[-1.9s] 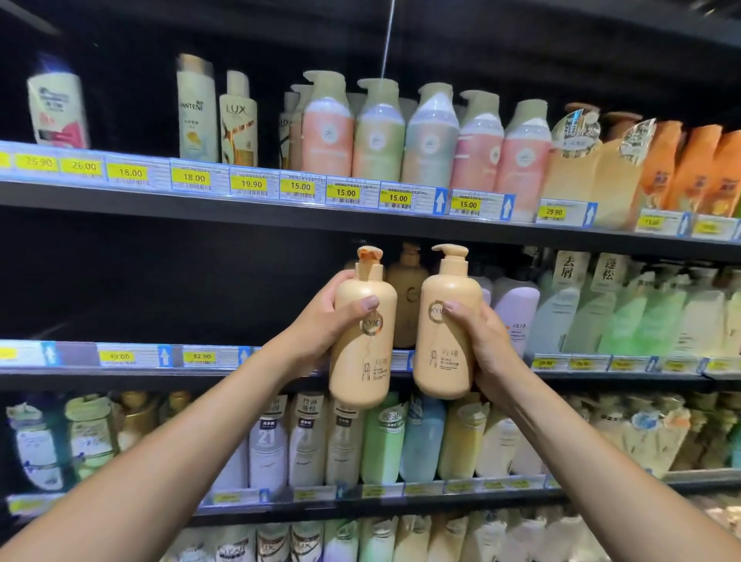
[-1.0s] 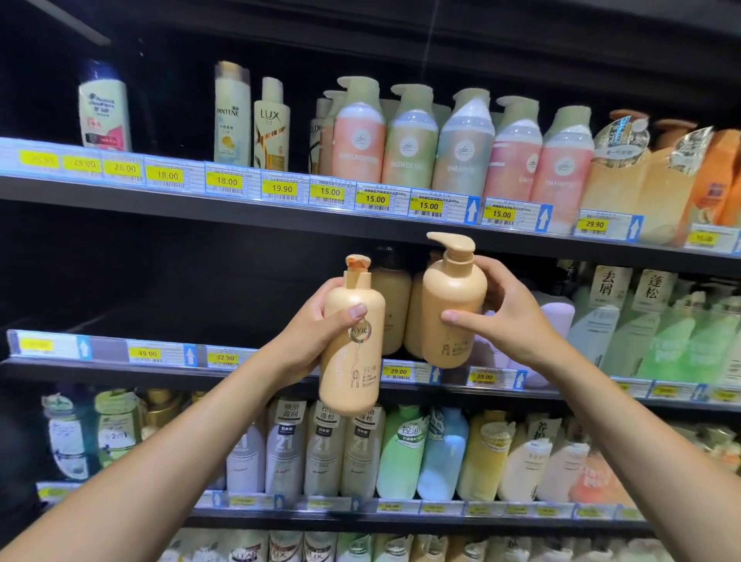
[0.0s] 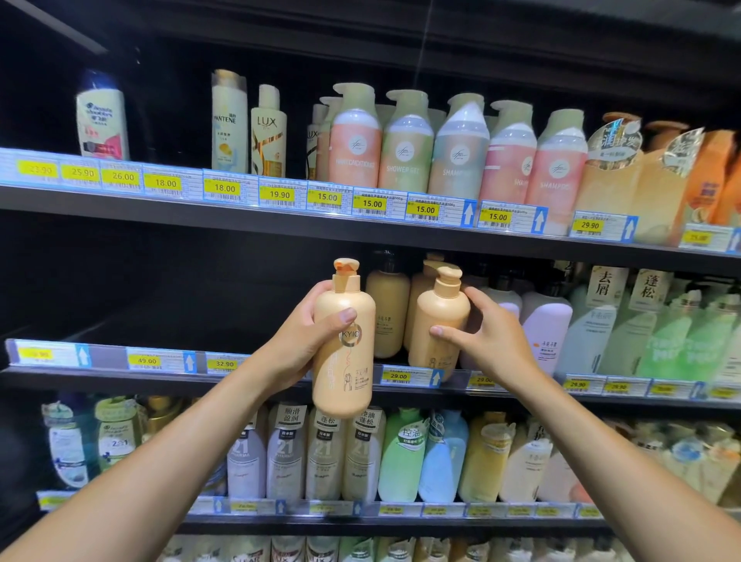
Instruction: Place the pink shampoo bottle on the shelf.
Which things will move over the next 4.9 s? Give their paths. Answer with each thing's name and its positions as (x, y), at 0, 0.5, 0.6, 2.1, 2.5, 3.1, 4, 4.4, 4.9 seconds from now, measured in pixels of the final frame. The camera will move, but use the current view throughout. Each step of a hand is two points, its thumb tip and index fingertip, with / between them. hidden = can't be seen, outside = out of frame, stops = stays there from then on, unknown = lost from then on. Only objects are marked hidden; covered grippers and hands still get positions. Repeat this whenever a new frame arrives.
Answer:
beige pump bottle: (344, 349) (346, 340) (348, 339) (380, 310) (382, 317) (386, 328) (388, 325) (388, 325) hidden
left hand: (353, 317)/(352, 290) (363, 314)/(351, 288) (362, 309)/(352, 286) (373, 330)/(376, 275) (380, 326)/(378, 290) (387, 317)/(377, 293) (303, 359)/(294, 309) outside/(8, 453) outside
right hand: (432, 329)/(450, 300) (434, 320)/(460, 298) (440, 317)/(462, 297) (399, 340)/(403, 302) (394, 340)/(403, 306) (400, 357)/(405, 331) (341, 388)/(348, 348) (118, 504)/(138, 431) outside

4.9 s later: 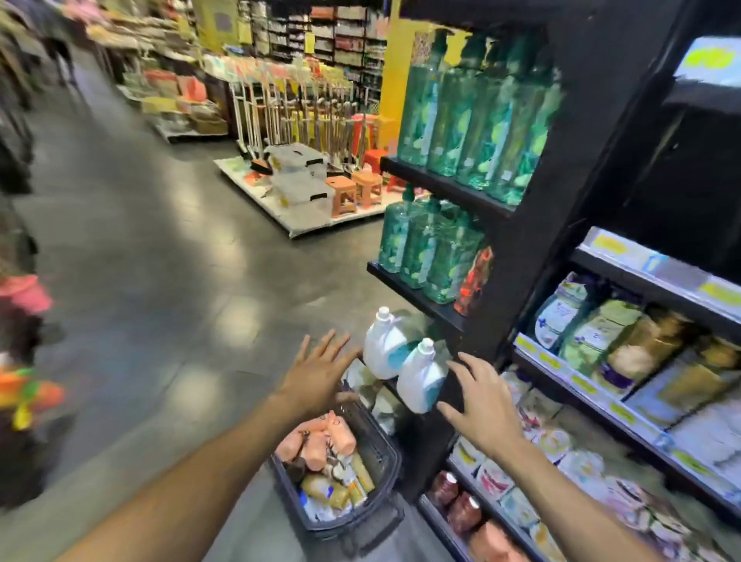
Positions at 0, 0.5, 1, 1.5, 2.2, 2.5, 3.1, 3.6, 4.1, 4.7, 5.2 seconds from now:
peach-pink pump bottle: (340, 435) (340, 435) (340, 435) (340, 435) (336, 430) (328, 428) (303, 421) (264, 421) (262, 425) (267, 404) (300, 342)
peach-pink pump bottle: (313, 425) (313, 425) (313, 425) (313, 425) (313, 425) (313, 425) (313, 425) (313, 425) (312, 425) (325, 424) (350, 362)
left hand: (357, 399)/(356, 347) (320, 417)/(319, 381) (319, 424)/(316, 401) (317, 442)/(316, 424) (320, 407)/(322, 418) (324, 402)/(326, 414) (303, 405)/(301, 407) (269, 401)/(266, 409) (265, 407)/(264, 411) (278, 387)/(274, 389) (313, 330)/(311, 323)
right hand: (438, 415)/(448, 372) (372, 403)/(379, 379) (352, 432)/(359, 424) (340, 441)/(354, 438) (334, 443)/(346, 448) (325, 447)/(340, 440) (307, 437)/(315, 433) (311, 424)/(313, 431) (308, 409)/(304, 422) (314, 416)/(323, 424) (338, 363)/(354, 357)

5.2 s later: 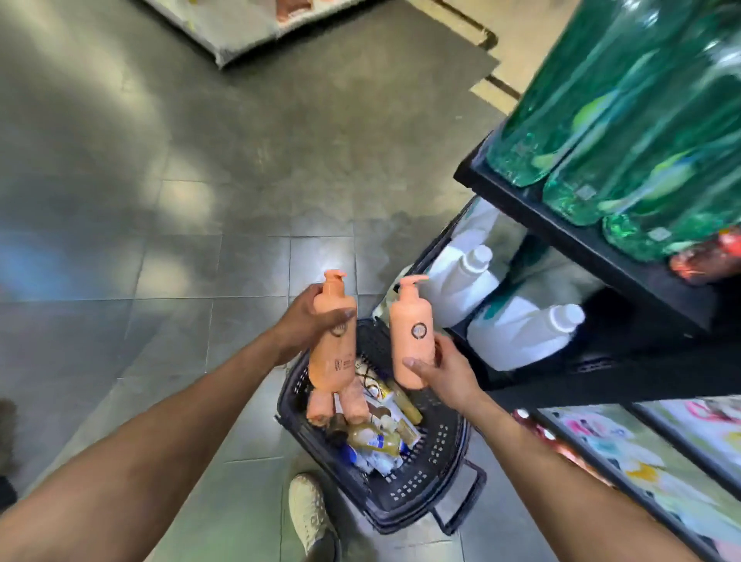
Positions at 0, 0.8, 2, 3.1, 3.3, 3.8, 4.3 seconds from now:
peach-pink pump bottle: (332, 338) outside hidden hidden hidden hidden hidden
peach-pink pump bottle: (412, 340) outside hidden hidden hidden hidden hidden
left hand: (355, 318)/(342, 295) outside unknown
right hand: (408, 364)/(426, 341) outside unknown

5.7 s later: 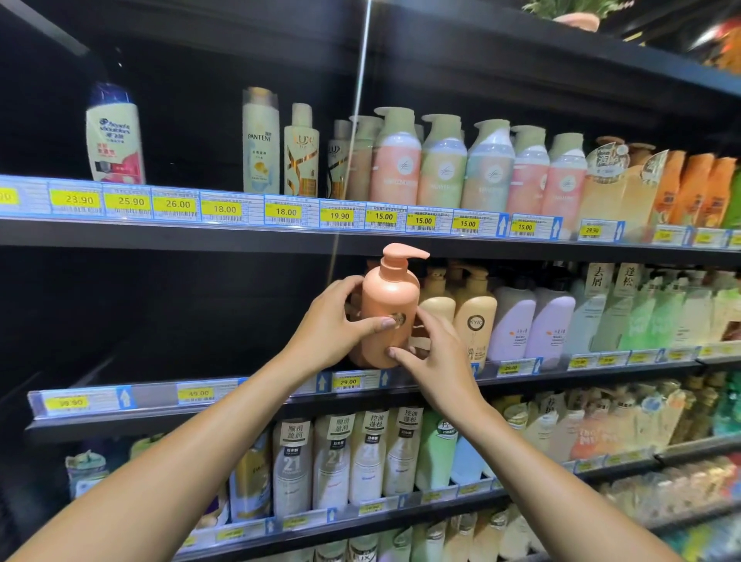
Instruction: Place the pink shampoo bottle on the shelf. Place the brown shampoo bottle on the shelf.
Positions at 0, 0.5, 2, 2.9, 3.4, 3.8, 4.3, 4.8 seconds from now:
peach-pink pump bottle: (388, 315) (389, 319) (384, 332) stops
left hand: (394, 320)/(377, 282) (395, 328)/(375, 292) (340, 373)/(318, 328) unknown
right hand: (393, 349)/(404, 306) (389, 355)/(403, 321) (368, 415)/(370, 385) outside outside outside outside outside

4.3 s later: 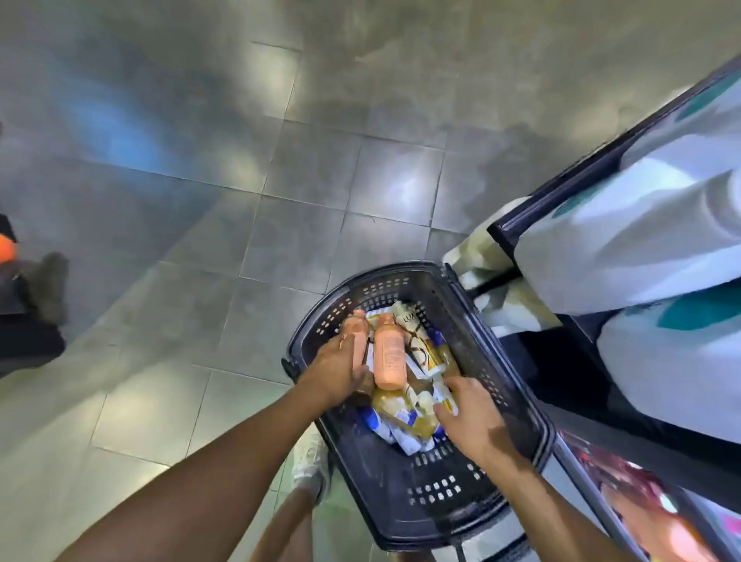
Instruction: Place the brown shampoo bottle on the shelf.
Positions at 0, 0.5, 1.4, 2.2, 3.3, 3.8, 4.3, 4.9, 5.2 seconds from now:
peach-pink pump bottle: (354, 337) (355, 344) (307, 343) (277, 330) hidden hidden hidden hidden hidden
peach-pink pump bottle: (389, 355) (389, 355) (389, 355) (390, 353) outside hidden hidden hidden hidden
left hand: (365, 366)/(351, 332) (371, 350)/(335, 333) (313, 352)/(305, 323) (280, 336)/(284, 316) unknown
right hand: (437, 406)/(442, 381) (430, 396)/(437, 376) (393, 367)/(408, 353) (374, 352)/(407, 338) unknown

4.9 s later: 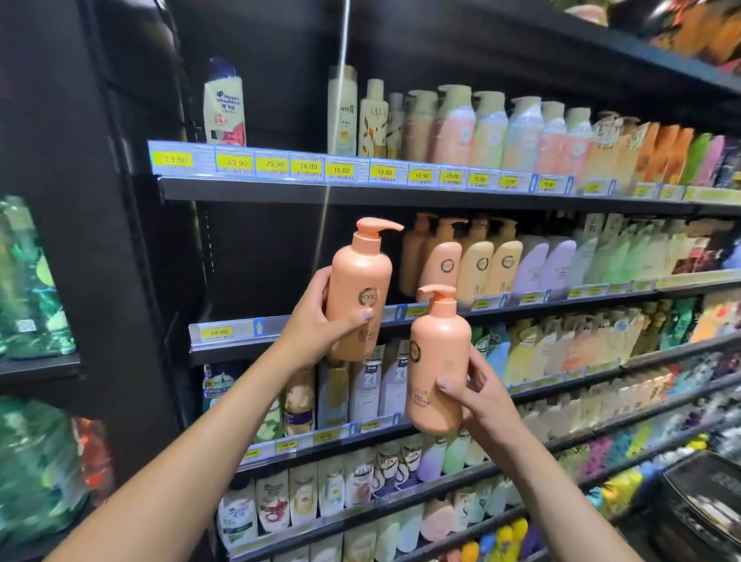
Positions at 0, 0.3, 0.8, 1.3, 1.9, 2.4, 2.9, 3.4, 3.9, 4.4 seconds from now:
peach-pink pump bottle: (357, 299) (414, 250) (445, 251) (435, 256) (464, 236) stops
peach-pink pump bottle: (439, 370) (462, 345) (486, 331) (488, 333) (481, 326) (461, 305) (439, 270) (423, 253) (415, 258) (411, 271)
left hand: (372, 315)/(350, 273) (393, 283)/(380, 233) (406, 285)/(383, 262) (399, 277)/(369, 272) (398, 291)/(395, 268) (451, 327)/(434, 305) (431, 297)/(415, 259) (415, 272)/(402, 236) (406, 277)/(387, 246) (402, 288)/(383, 265)
right hand: (436, 390)/(440, 345) (459, 361)/(459, 323) (482, 348)/(473, 315) (486, 350)/(474, 318) (480, 341)/(468, 309) (466, 315)/(445, 291) (439, 276)/(436, 253) (423, 260)/(427, 234) (417, 276)/(425, 235) (414, 289)/(426, 258)

